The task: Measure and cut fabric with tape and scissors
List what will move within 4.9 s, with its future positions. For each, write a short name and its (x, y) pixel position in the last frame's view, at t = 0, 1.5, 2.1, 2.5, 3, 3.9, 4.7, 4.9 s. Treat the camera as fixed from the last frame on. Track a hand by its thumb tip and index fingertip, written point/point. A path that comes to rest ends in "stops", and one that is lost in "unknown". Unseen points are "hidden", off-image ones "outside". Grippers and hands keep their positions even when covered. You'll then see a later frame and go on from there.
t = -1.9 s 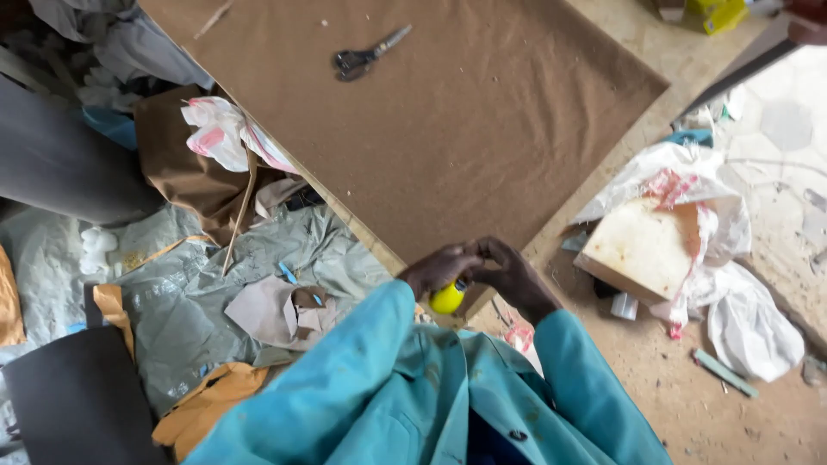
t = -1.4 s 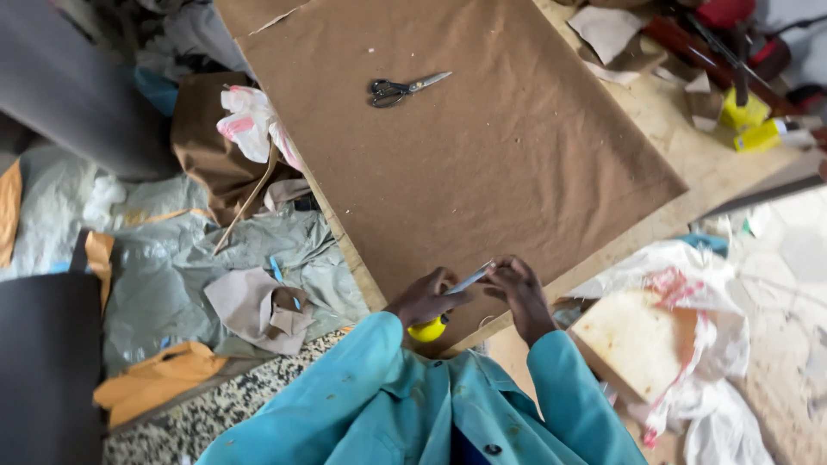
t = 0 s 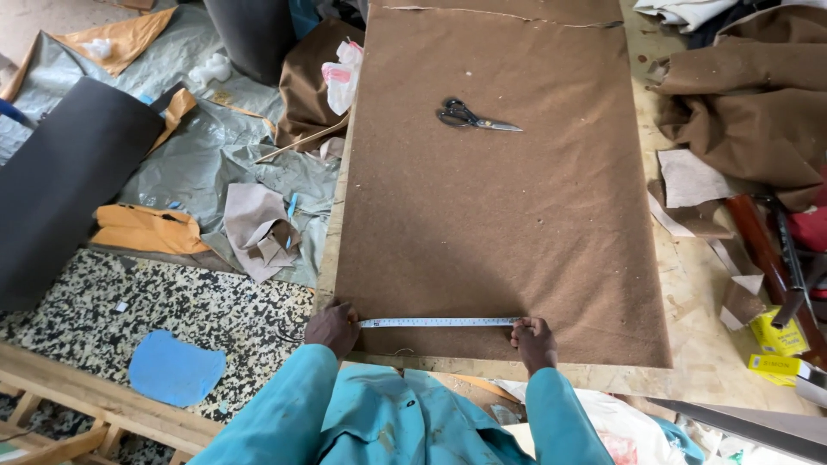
yellow tape measure: (433, 322) (414, 333) (404, 329) (409, 328) (413, 337) (412, 333) stops
black-handled scissors: (473, 120) (473, 120) (473, 120) (473, 120) (473, 120) (450, 234) (496, 326) (473, 384)
left hand: (357, 323)/(353, 325) (339, 328)/(335, 329) (328, 323)/(328, 325) (336, 328)/(332, 329) (340, 335)/(334, 336) (333, 327)/(334, 323) stops
right hand: (515, 324)/(518, 322) (502, 341)/(498, 335) (489, 332)/(487, 329) (482, 263)/(492, 255) (475, 149)/(495, 113) (462, 237)/(458, 220) (487, 351)/(499, 333) (474, 408)/(471, 406)

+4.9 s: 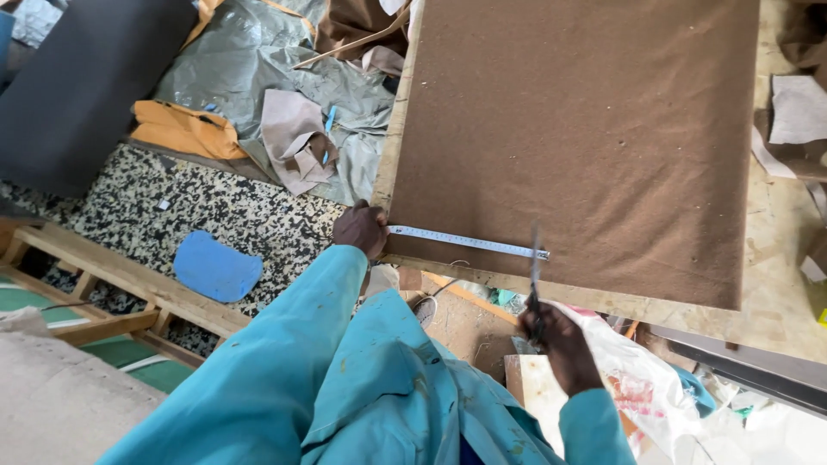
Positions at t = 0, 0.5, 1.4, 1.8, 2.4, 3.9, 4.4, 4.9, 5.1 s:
black-handled scissors: (534, 292) (546, 268) (508, 260) (507, 262) (513, 262) (515, 258) (515, 261) (580, 294) (570, 287)
right hand: (528, 316)/(523, 315) (520, 296)/(550, 289) (515, 298)/(528, 267) (517, 298)/(529, 268) (520, 298)/(536, 269) (517, 295)/(533, 270) (516, 297)/(535, 272) (553, 310)/(568, 309) (556, 314)/(575, 303)

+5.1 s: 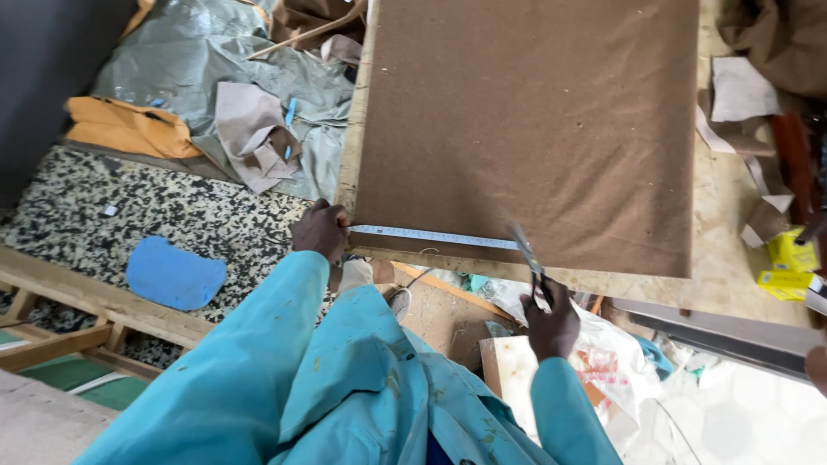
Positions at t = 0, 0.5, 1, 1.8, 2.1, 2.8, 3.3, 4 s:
black-handled scissors: (535, 269) (486, 243) (491, 261) (488, 233) stops
right hand: (524, 296)/(541, 283) (485, 276)/(502, 257) (487, 294)/(505, 276) (481, 263)/(504, 247) (480, 264)/(501, 247) stops

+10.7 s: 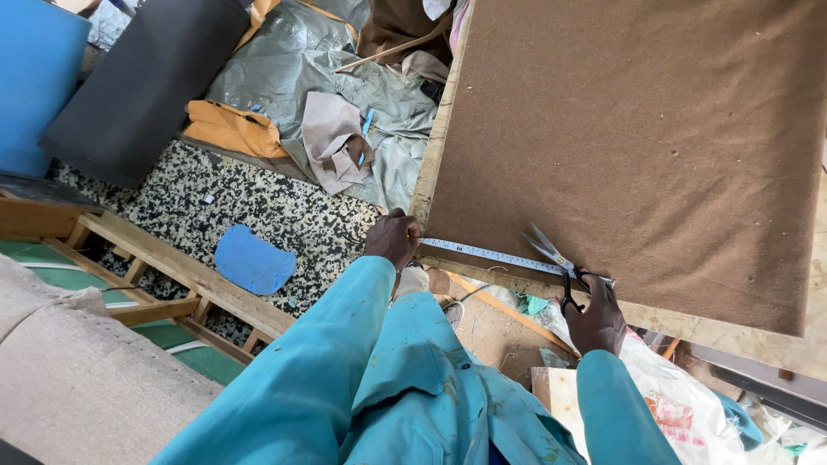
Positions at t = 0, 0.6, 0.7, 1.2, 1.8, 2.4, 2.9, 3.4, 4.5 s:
black-handled scissors: (566, 265) (569, 260) (574, 265) (617, 318) (603, 344) (614, 362) (613, 356) (614, 352) (615, 341)
right hand: (560, 297)/(583, 280) (560, 291)/(581, 276) (560, 291)/(585, 275) (597, 328)/(596, 336) (589, 356)/(587, 377) (602, 373)/(601, 393) (600, 364)/(600, 385) (603, 364)/(603, 383) (600, 347)/(597, 369)

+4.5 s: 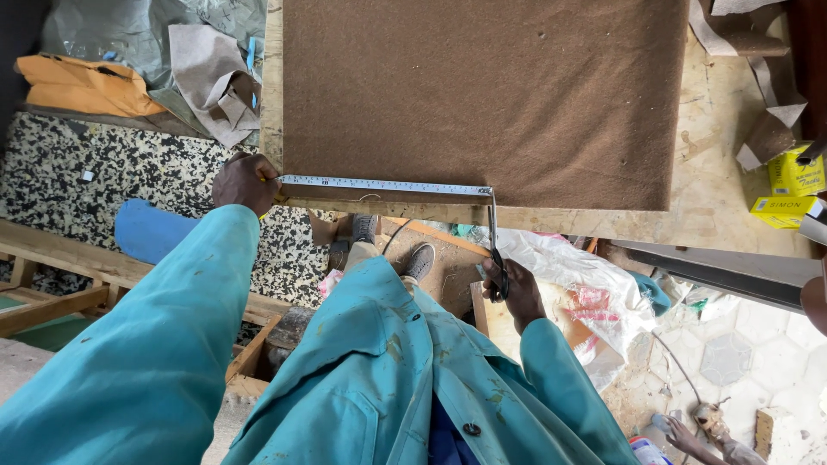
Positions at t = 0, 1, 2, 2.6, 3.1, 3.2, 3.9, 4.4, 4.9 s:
right hand: (479, 257)/(483, 278) (479, 243)/(482, 267) stops

